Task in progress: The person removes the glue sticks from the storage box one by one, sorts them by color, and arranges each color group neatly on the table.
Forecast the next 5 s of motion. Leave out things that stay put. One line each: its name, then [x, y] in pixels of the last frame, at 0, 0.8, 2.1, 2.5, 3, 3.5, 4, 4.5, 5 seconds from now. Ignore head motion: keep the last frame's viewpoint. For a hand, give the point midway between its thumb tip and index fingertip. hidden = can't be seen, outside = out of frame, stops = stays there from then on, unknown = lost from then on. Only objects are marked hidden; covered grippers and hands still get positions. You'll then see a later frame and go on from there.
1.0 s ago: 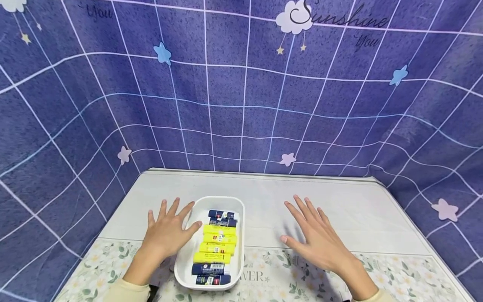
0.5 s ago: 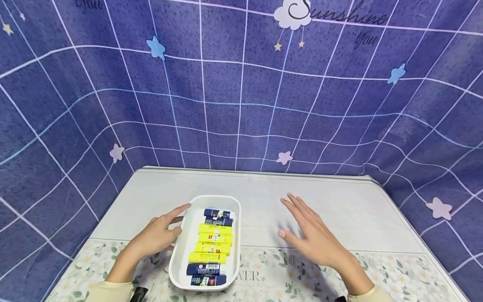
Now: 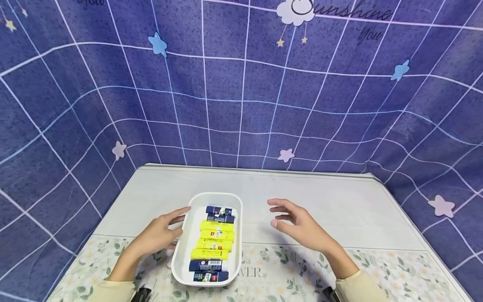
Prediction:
yellow glue stick: [214, 245] [214, 245] [214, 245] [210, 244] [212, 245] [212, 236] [247, 187] [259, 198] [258, 200]
right hand: [264, 212] [233, 212] [199, 244] [201, 245] [208, 246] [200, 230] [240, 179] [254, 190] [254, 192]

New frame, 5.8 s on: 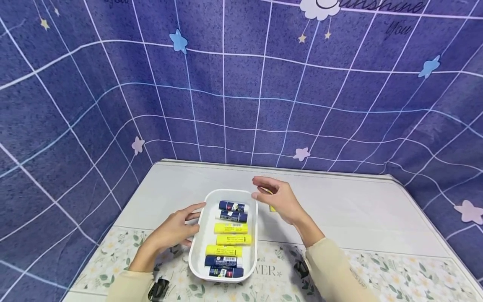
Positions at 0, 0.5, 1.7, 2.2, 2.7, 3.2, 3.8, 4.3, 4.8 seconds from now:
yellow glue stick: [224, 251] [224, 251] [222, 250] [223, 238] [250, 191] [276, 188] [286, 197] stops
right hand: [248, 187] [225, 217] [210, 250] [212, 234] [244, 184] [272, 181] [280, 191] stops

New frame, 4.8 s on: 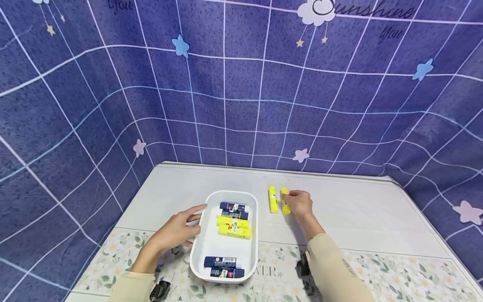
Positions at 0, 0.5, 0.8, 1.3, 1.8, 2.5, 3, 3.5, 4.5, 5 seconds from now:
yellow glue stick: [235, 232] [235, 232] [235, 232] [235, 232] [233, 231] [228, 242] [224, 235] [238, 200] [280, 184] [297, 188]
right hand: [280, 195] [277, 182] [253, 187] [231, 207] [223, 227] [218, 242] [215, 232] [230, 195] [276, 179] [292, 184]

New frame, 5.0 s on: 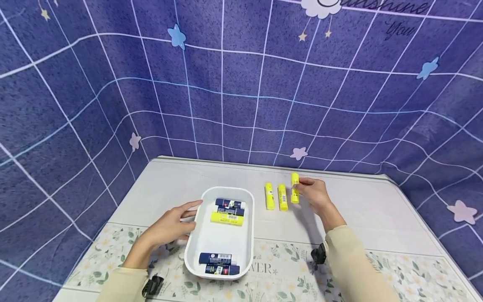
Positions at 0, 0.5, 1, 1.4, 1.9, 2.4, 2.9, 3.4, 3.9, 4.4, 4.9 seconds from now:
yellow glue stick: [295, 189] [300, 197] [300, 201] [300, 201] [300, 202] [296, 203] stops
right hand: [290, 183] [296, 191] [295, 195] [295, 196] [294, 196] [297, 185] [268, 178] [243, 191] [217, 222] [210, 237] [205, 256]

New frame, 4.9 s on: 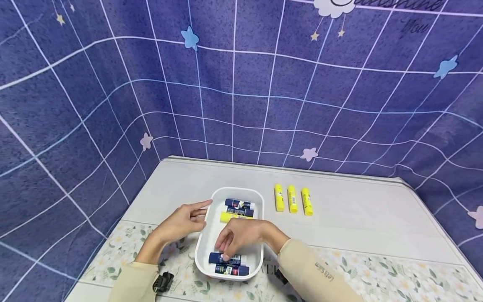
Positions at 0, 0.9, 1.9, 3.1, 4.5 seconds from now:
navy blue glue stick: [226, 259] [228, 256] [275, 219] [283, 255] [293, 260]
right hand: [215, 255] [214, 253] [270, 210] [276, 246] [261, 205]

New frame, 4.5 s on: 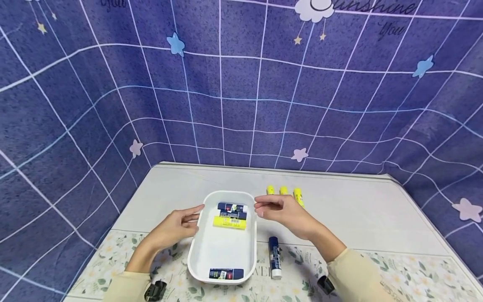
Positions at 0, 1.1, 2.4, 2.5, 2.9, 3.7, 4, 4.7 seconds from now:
navy blue glue stick: [224, 274] [224, 274] [224, 275] [224, 274] [222, 275] [219, 248] [233, 234] [277, 228]
right hand: [252, 207] [213, 236] [215, 274] [214, 274] [211, 274] [211, 240] [227, 227] [273, 221]

